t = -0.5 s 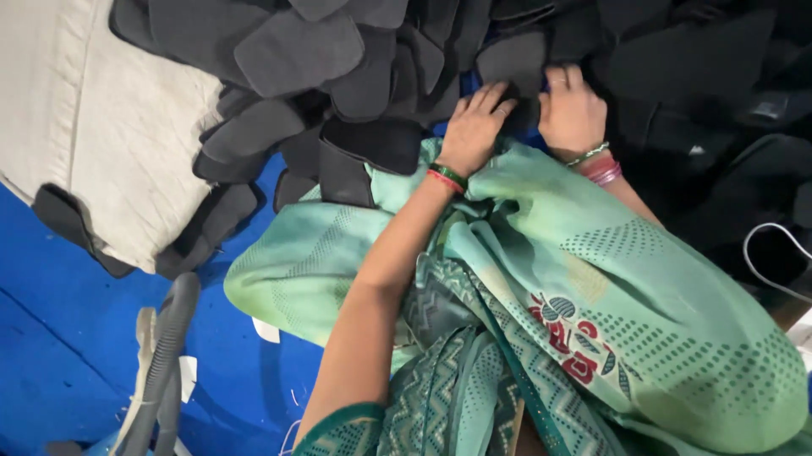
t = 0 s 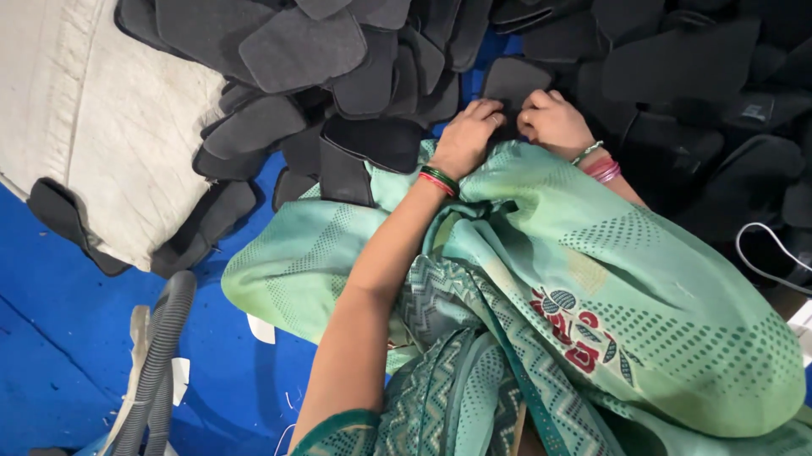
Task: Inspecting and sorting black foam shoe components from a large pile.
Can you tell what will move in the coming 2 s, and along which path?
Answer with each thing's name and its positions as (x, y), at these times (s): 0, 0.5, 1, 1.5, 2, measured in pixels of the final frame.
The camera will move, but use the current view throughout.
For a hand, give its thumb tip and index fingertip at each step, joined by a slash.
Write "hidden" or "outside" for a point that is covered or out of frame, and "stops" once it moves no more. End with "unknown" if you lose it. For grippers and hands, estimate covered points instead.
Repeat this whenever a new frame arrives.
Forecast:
stack of black foam shoe pieces: (514, 91) (502, 113) (499, 122) (488, 108) (490, 117)
left hand: (485, 134)/(501, 121) (489, 137)/(496, 108) (485, 115)/(492, 94) (474, 95)/(477, 69) (481, 124)/(482, 113)
right hand: (526, 134)/(523, 129) (507, 126)/(514, 106) (514, 115)/(515, 100) (502, 115)/(505, 92) (509, 120)/(511, 85)

